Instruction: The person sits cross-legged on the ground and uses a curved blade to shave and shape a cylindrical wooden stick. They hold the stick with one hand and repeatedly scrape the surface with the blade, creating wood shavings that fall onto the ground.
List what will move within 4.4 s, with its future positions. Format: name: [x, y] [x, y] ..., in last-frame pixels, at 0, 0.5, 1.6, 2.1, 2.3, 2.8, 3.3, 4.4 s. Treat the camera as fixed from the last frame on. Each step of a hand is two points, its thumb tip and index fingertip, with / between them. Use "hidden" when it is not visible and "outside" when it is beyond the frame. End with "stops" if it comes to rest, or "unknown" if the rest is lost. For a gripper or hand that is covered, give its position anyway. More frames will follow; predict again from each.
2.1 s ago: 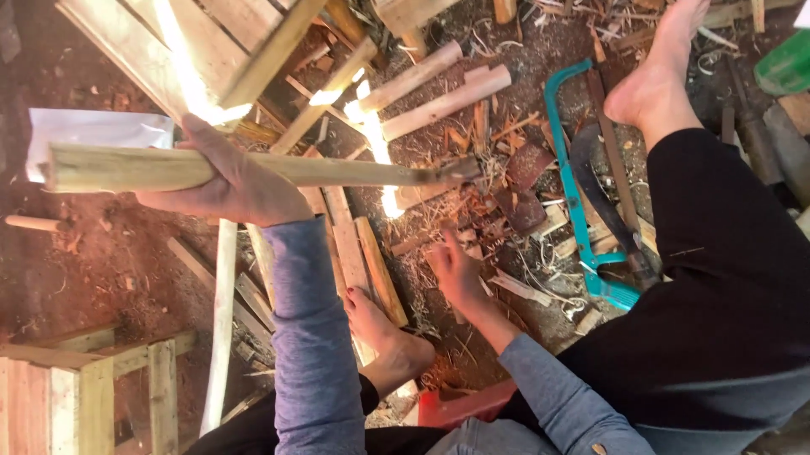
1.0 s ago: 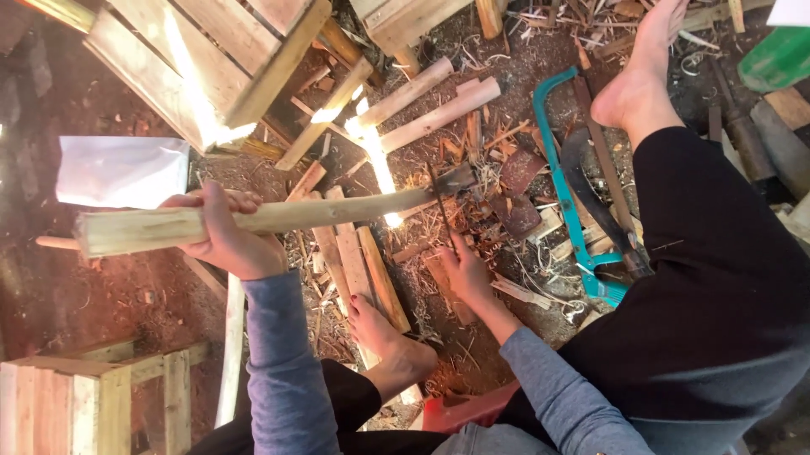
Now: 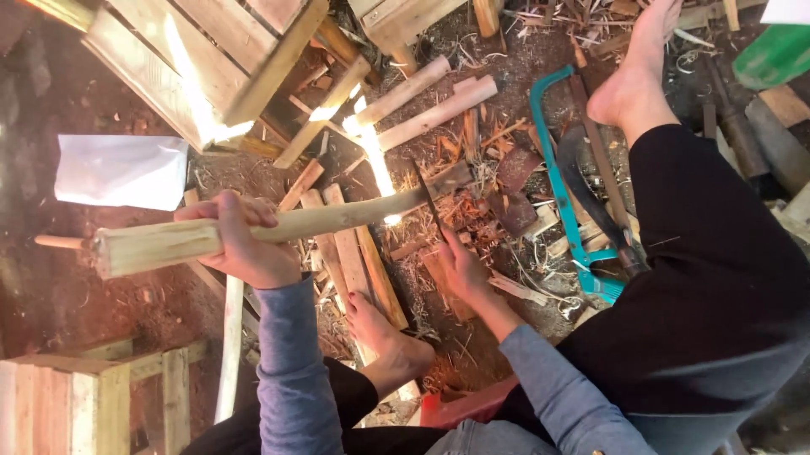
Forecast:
straight broad-bladed knife: [430, 209] [391, 211] [408, 207] [416, 210] [432, 209] [435, 207] [441, 212] [414, 224]
left hand: [231, 194]/[218, 214] [234, 192]/[219, 211] [248, 198]/[221, 217] [238, 206]/[239, 225] [249, 198]/[240, 216] [222, 198]/[218, 217] [200, 231]/[188, 220] [200, 208]/[201, 218]
right hand: [443, 247]/[444, 226] [418, 258]/[412, 236] [424, 259]/[426, 234] [426, 254]/[425, 229] [433, 250]/[439, 233] [433, 252]/[440, 228] [432, 250]/[435, 232] [415, 257]/[414, 235]

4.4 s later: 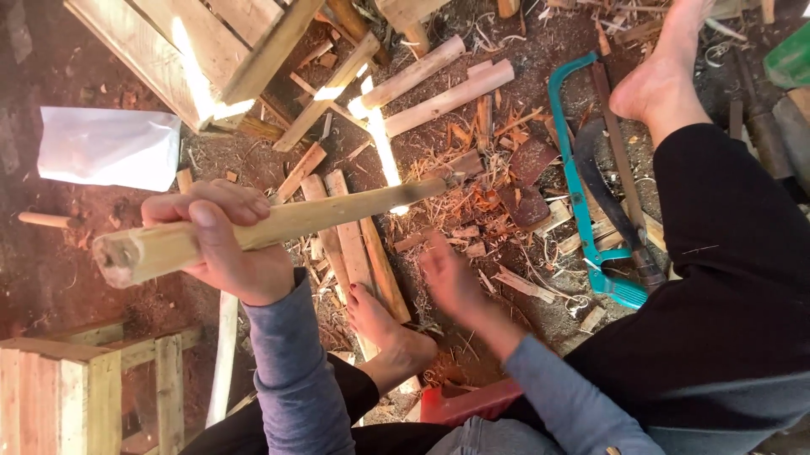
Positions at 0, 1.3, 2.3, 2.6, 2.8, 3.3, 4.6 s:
long peeled wooden stick: [278, 224] [266, 299] [336, 249] [253, 254] [227, 261] [150, 248] [278, 147]
straight broad-bladed knife: [424, 217] [506, 215] stops
long-handled curved billhook: [618, 217] [618, 217] [755, 318] outside [710, 255] [523, 277] [457, 295]
left hand: [200, 204]/[201, 214] [283, 255]/[268, 275] [337, 192]/[318, 208] [153, 202]/[174, 210] [105, 224]/[159, 221] [133, 195]/[108, 167] [79, 138]/[117, 156]
right hand: [424, 253]/[424, 229] outside/[803, 268] [741, 81]/[702, 100] outside [749, 330]/[638, 298] [496, 299]/[484, 329] [391, 233]/[398, 254]

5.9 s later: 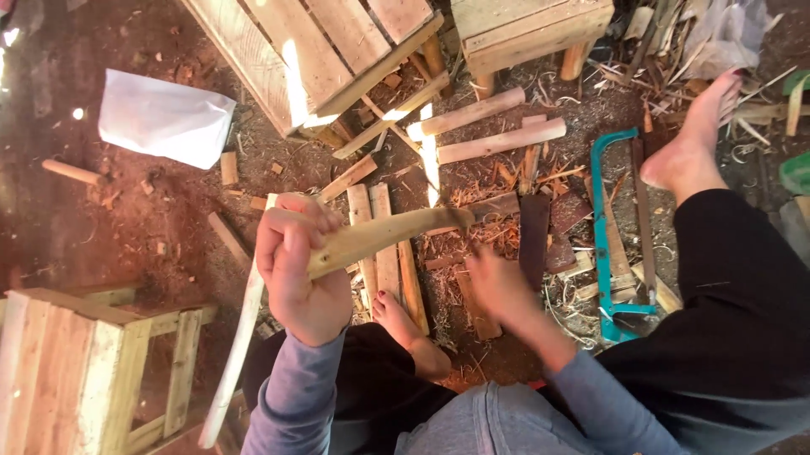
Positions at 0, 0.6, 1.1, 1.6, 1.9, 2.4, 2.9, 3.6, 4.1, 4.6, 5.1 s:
long peeled wooden stick: [367, 238] [374, 243] [353, 244] [335, 229] [343, 227] [338, 226] [334, 232] [350, 237] [348, 232] [359, 222] [357, 229]
long-handled curved billhook: [487, 272] [449, 287] [502, 271] [498, 272] [477, 297] [490, 282] [502, 288] [442, 309] [494, 283] [494, 302] [439, 301]
left hand: [282, 231]/[307, 252] [274, 250]/[304, 260] [255, 239]/[289, 239] [216, 218]/[259, 227] [236, 214]/[264, 233] [250, 190]/[256, 212] [241, 202]/[248, 220] [239, 215]/[253, 221] [228, 210]/[239, 224] [232, 201]/[238, 215] [230, 207]/[238, 222]
right hand: [462, 267]/[469, 275] [452, 300]/[455, 302] [485, 261]/[489, 279] [481, 260]/[486, 275] [449, 278]/[452, 290] [463, 274]/[470, 274] [476, 266]/[482, 270] [451, 305]/[441, 313] [477, 253]/[475, 270] [465, 262]/[458, 263] [430, 316]/[444, 322]

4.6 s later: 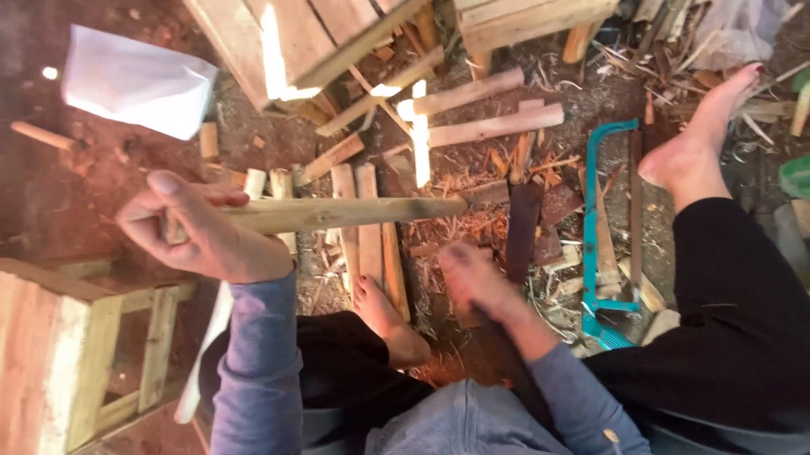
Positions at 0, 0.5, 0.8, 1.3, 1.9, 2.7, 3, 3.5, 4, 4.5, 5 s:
long peeled wooden stick: [316, 212] [314, 219] [317, 220] [318, 206] [299, 219] [296, 202] [307, 202] [326, 199] [318, 201] [315, 206] [327, 215]
long-handled curved billhook: [471, 297] [409, 295] [451, 294] [447, 303] [486, 272] [483, 271] [477, 280] [480, 285] [466, 295] [449, 303] [489, 281]
left hand: [157, 185]/[174, 200] [156, 191]/[173, 207] [160, 190]/[180, 210] [158, 170]/[173, 187] [165, 167]/[165, 187] [161, 155]/[198, 168] [204, 164]/[232, 170] [224, 159]/[239, 189] [190, 158]/[205, 180] [215, 161]/[218, 174] [236, 170]/[220, 183]
right hand: [443, 255]/[437, 253] [399, 311]/[414, 318] [418, 285]/[412, 260] [412, 303]/[420, 303] [461, 260]/[467, 257] [467, 238]/[463, 263] [464, 235]/[458, 262] [461, 242]/[461, 266] [434, 243]/[434, 264] [419, 266]/[420, 288] [472, 241]/[471, 262]

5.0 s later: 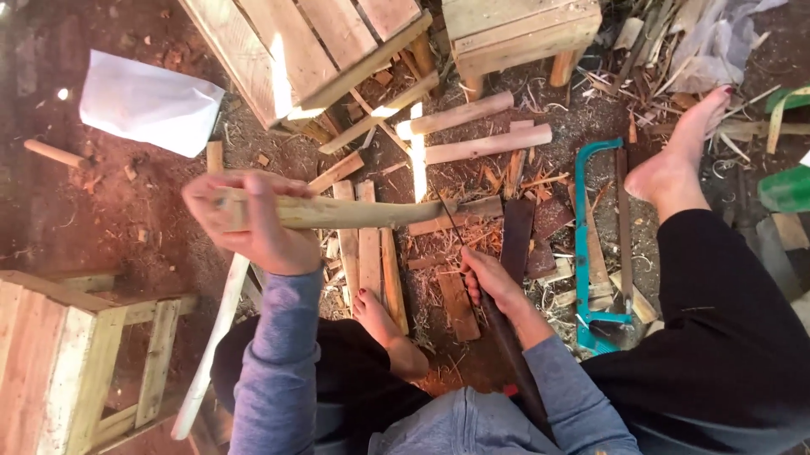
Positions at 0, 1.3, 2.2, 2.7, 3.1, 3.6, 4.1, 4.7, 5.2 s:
long peeled wooden stick: [329, 214] [326, 219] [276, 197] [433, 151] [529, 285] [404, 327] [176, 381] [331, 276] [367, 276]
long-handled curved billhook: [481, 288] [498, 275] [518, 282] [500, 274] [477, 355] [477, 355] [496, 298] [495, 305] [479, 330]
left hand: [250, 172]/[234, 184] [302, 159]/[296, 177] [289, 191]/[292, 186] [446, 210]/[422, 181] [468, 274]/[459, 253] [267, 305]/[271, 281] [86, 416]/[95, 364] [304, 259]/[289, 240] [249, 272]/[271, 279]
right hand: [464, 249]/[464, 270] [484, 278]/[503, 270] [505, 197]/[514, 203] [481, 273]/[492, 251] [490, 286]/[490, 272] [398, 350]/[401, 308] [479, 283]/[473, 284] [480, 286]/[477, 298] [454, 287]/[455, 301]

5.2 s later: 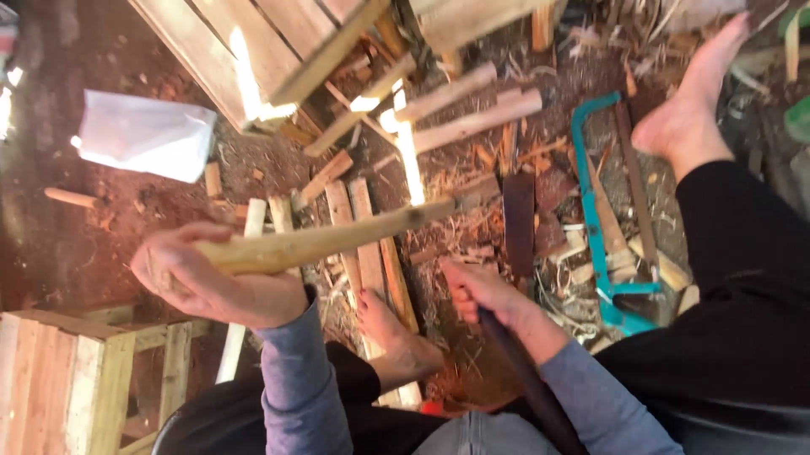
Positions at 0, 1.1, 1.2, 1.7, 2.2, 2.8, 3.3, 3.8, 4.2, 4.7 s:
long peeled wooden stick: [310, 244] [287, 233] [289, 235] [285, 243] [302, 242] [300, 238] [303, 232] [292, 237] [300, 217] [308, 203]
long-handled curved billhook: [475, 303] [477, 276] [455, 311] [407, 326] [464, 310] [482, 287] [454, 305] [475, 280] [472, 285] [456, 314]
left hand: [161, 246]/[195, 254] [143, 256]/[180, 243] [130, 267]/[175, 252] [141, 303]/[131, 264] [166, 255]/[149, 247] [106, 274]/[156, 255] [172, 254]/[206, 265] [167, 272]/[190, 265] [177, 240]/[208, 231] [177, 230]/[199, 217]
right hand: [443, 263]/[448, 278] [443, 252]/[455, 266] [404, 288]/[419, 295] [385, 356]/[412, 348] [413, 295]/[439, 306] [444, 269]/[465, 277] [413, 295]/[433, 303] [440, 270]/[458, 277] [430, 274]/[448, 282] [411, 307]/[425, 311]

